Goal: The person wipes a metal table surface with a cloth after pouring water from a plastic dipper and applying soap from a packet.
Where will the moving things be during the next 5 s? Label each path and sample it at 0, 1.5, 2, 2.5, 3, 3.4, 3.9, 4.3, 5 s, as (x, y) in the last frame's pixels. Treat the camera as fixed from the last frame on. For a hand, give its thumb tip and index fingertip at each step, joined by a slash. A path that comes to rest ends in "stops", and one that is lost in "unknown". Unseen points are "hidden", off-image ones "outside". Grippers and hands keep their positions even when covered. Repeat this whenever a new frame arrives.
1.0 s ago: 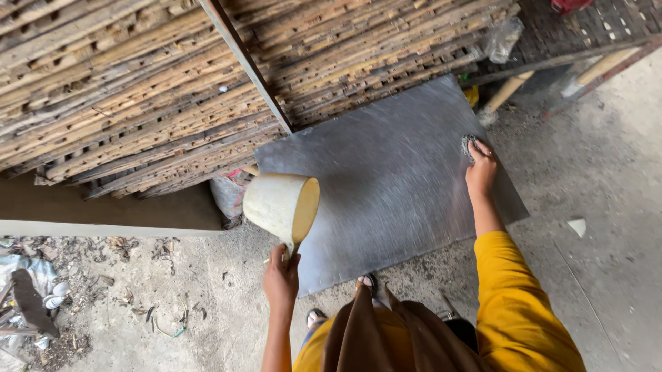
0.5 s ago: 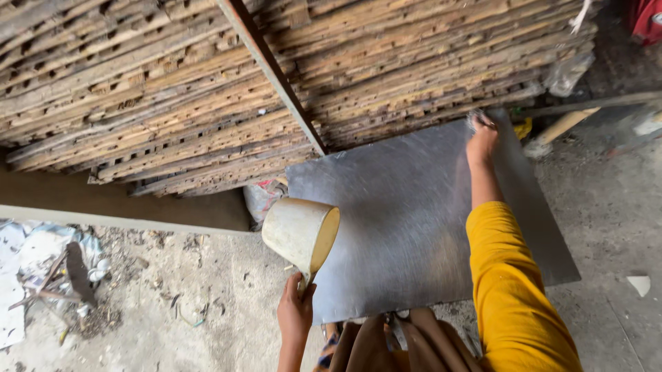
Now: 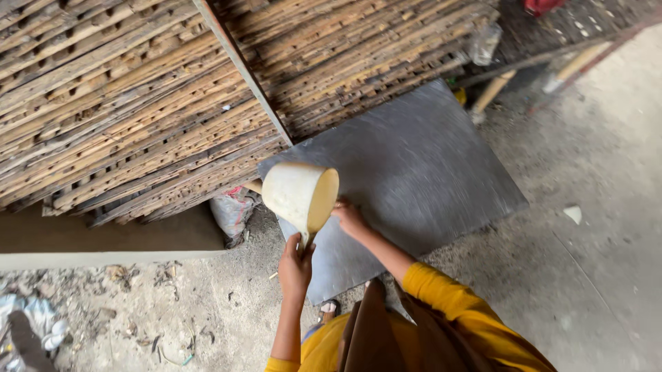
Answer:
cream plastic dipper: (301, 197) (382, 185) (393, 157) (394, 152) (422, 169) (426, 153) (449, 147) (463, 147) (484, 112)
small gray scrubbing cloth: (340, 204) (498, 172) (509, 164) (545, 181) (545, 150) (544, 126) hidden hidden hidden
left hand: (312, 244)/(301, 237) (376, 231)/(366, 220) (384, 201)/(375, 190) (398, 193)/(386, 186) (444, 204)/(430, 204) (449, 188)/(434, 190) (479, 179)/(464, 183) (494, 175)/(480, 180) (512, 147)/(495, 150)
right hand: (342, 214)/(324, 211) (511, 185)/(500, 172) (518, 174)/(510, 158) (547, 177)/(544, 167) (580, 169)/(571, 173) (540, 108)/(536, 113) (468, 95)/(459, 84) (453, 99)/(441, 95) (463, 92)/(460, 93)

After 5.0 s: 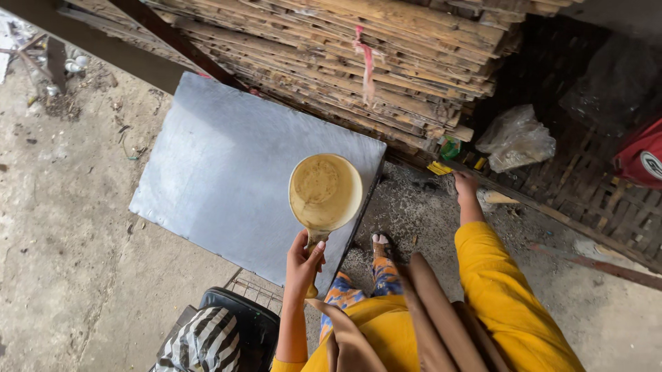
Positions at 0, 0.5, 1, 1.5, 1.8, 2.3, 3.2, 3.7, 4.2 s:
cream plastic dipper: (325, 193) (360, 198) (449, 198) (499, 137) (502, 122) (502, 115) (502, 115) hidden hidden
black-and-white striped bag of food: (201, 343) (201, 343) (201, 343) (201, 343) (201, 343) (201, 343) (197, 344) (207, 358) (219, 350)
left hand: (323, 243)/(320, 230) (351, 247)/(346, 231) (433, 223)/(429, 225) (417, 243)/(414, 227) (384, 268)/(384, 260) (317, 268)/(316, 263) outside (202, 370)/(204, 371) (250, 371)/(242, 370)
right hand: (453, 167)/(455, 167) (463, 161)/(472, 159) (458, 229)/(431, 234) (492, 158)/(482, 162) (492, 125)/(487, 132) (471, 217)/(473, 220) (406, 269)/(410, 266) (357, 294)/(355, 287) (329, 295)/(329, 290)

